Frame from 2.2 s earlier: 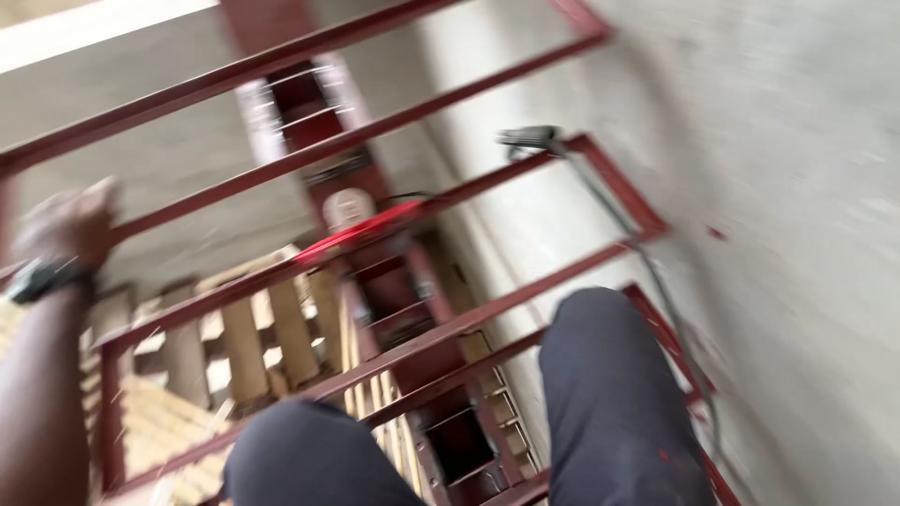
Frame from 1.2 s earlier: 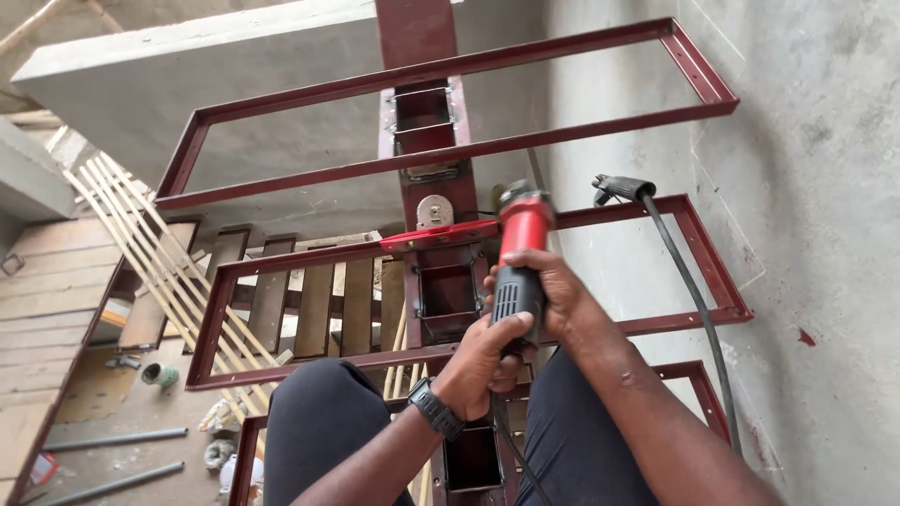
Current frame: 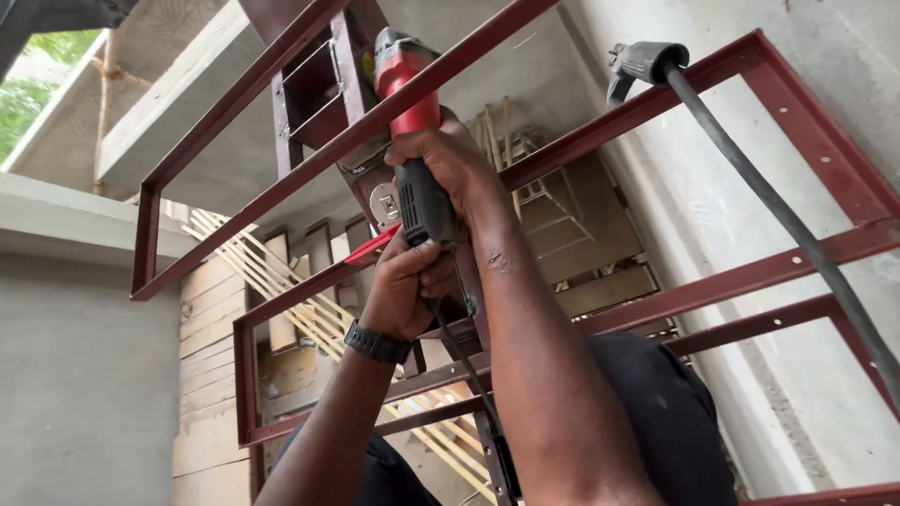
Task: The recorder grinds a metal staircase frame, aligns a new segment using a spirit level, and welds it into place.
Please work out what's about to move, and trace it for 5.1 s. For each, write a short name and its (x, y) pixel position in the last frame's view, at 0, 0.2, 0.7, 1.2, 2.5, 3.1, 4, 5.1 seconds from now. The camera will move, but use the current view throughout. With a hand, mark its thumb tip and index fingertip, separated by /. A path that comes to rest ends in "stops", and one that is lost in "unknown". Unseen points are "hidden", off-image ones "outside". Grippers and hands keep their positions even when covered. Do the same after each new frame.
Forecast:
red and black angle grinder: (412, 138) (402, 144) (371, 179) (376, 197) (376, 198) (384, 204) (389, 200) (386, 208)
left hand: (432, 243)/(435, 229) (417, 254)/(423, 241) (400, 284)/(403, 269) (411, 300)/(412, 271) (395, 267)/(405, 273) (405, 260)/(421, 280) (417, 263)/(421, 270) (413, 274)/(420, 284)
right hand: (396, 155)/(405, 121) (380, 166)/(390, 130) (352, 202)/(361, 127) (360, 225)/(362, 148) (357, 225)/(354, 148) (367, 223)/(363, 150) (371, 218)/(371, 185) (371, 229)/(370, 172)

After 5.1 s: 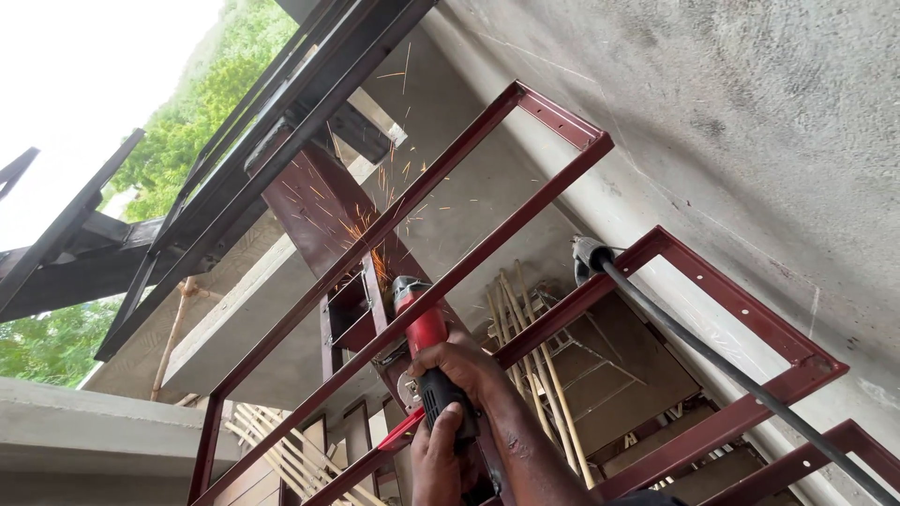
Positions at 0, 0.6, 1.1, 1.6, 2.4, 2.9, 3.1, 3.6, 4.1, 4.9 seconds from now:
red and black angle grinder: (429, 349) (427, 352) (430, 352) (434, 347) (449, 327) (448, 327) (448, 327) (446, 324) (449, 323) (455, 330)
left hand: (452, 405)/(459, 415) (449, 412)/(454, 418) (454, 410)/(456, 418) (458, 400)/(465, 407) (478, 382)/(482, 385) (481, 381)/(481, 381) (480, 379)/(481, 380) (478, 376)/(479, 378) (481, 376)/(477, 376) (489, 382)/(486, 386)
right hand: (417, 366)/(416, 320) (416, 373)/(415, 325) (418, 371)/(412, 318) (422, 363)/(420, 294) (445, 343)/(442, 345) (446, 342)/(443, 344) (444, 341)/(441, 343) (443, 338)/(440, 338) (444, 339)/(441, 339) (451, 343)/(450, 348)

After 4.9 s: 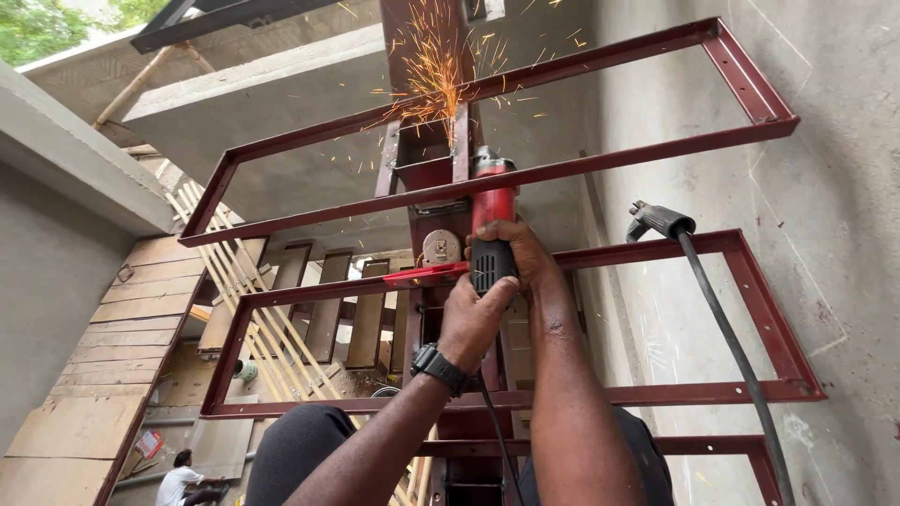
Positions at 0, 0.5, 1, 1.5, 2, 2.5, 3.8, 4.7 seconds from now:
red and black angle grinder: (492, 219) (493, 219) (493, 218) (495, 222) (492, 222) (496, 222) (495, 227) (501, 253)
left hand: (510, 280)/(496, 284) (511, 279)/(496, 283) (510, 278)/(494, 280) (512, 284)/(496, 287) (510, 283)/(497, 283) (512, 284)/(498, 288) (515, 290)/(502, 295) (506, 311)/(497, 321)
right hand: (480, 230)/(471, 235) (482, 228)/(474, 232) (481, 226)/(472, 232) (483, 231)/(474, 238) (480, 233)/(472, 236) (484, 232)/(476, 236) (485, 237)/(478, 240) (489, 257)/(485, 256)

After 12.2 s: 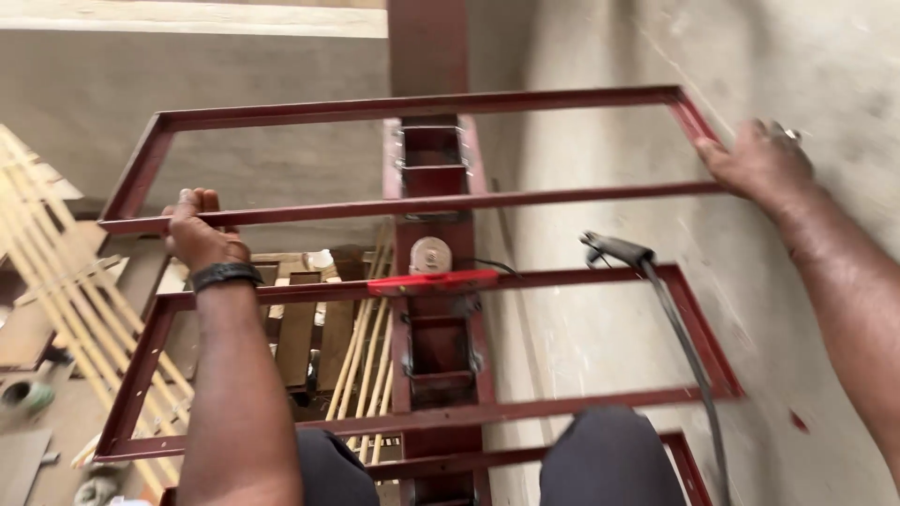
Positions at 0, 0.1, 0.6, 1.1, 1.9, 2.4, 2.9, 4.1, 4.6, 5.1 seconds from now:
left hand: (179, 195)/(176, 206) (159, 196)/(164, 201) (90, 207)/(131, 208) (125, 208)/(148, 216) (92, 208)/(131, 215) (102, 207)/(139, 211) (108, 211)/(141, 213) (112, 194)/(137, 200) (129, 207)/(148, 215) (132, 210)/(140, 215)
right hand: (697, 145)/(731, 135) (690, 142)/(727, 141) (722, 137)/(730, 160) (726, 127)/(733, 139) (720, 137)/(722, 155) (706, 148)/(708, 172) (703, 134)/(708, 158) unknown

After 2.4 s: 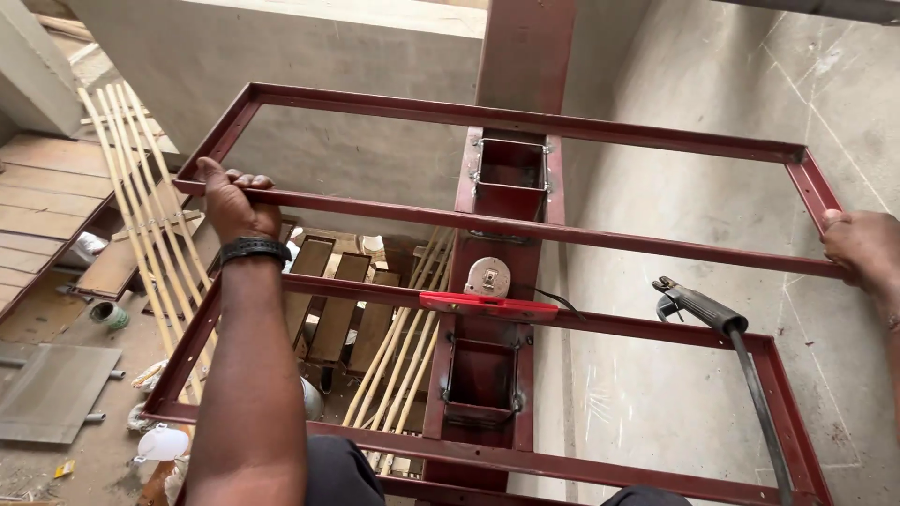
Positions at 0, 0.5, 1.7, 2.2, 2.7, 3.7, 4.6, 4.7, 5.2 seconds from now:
maroon rectangular steel tread frame: (503, 225) (512, 222) (515, 205) (512, 214) (507, 219) (516, 227) (511, 217) (507, 212) (495, 212)
left hand: (190, 161)/(222, 170) (195, 167)/(224, 173) (202, 150)/(223, 160) (214, 164)/(229, 176) (216, 168)/(222, 174) (231, 174)/(240, 183) (217, 167)/(234, 172) (209, 164)/(232, 172) (205, 158)/(227, 167)
right hand: (826, 212)/(821, 239) (824, 194)/(824, 222) unknown

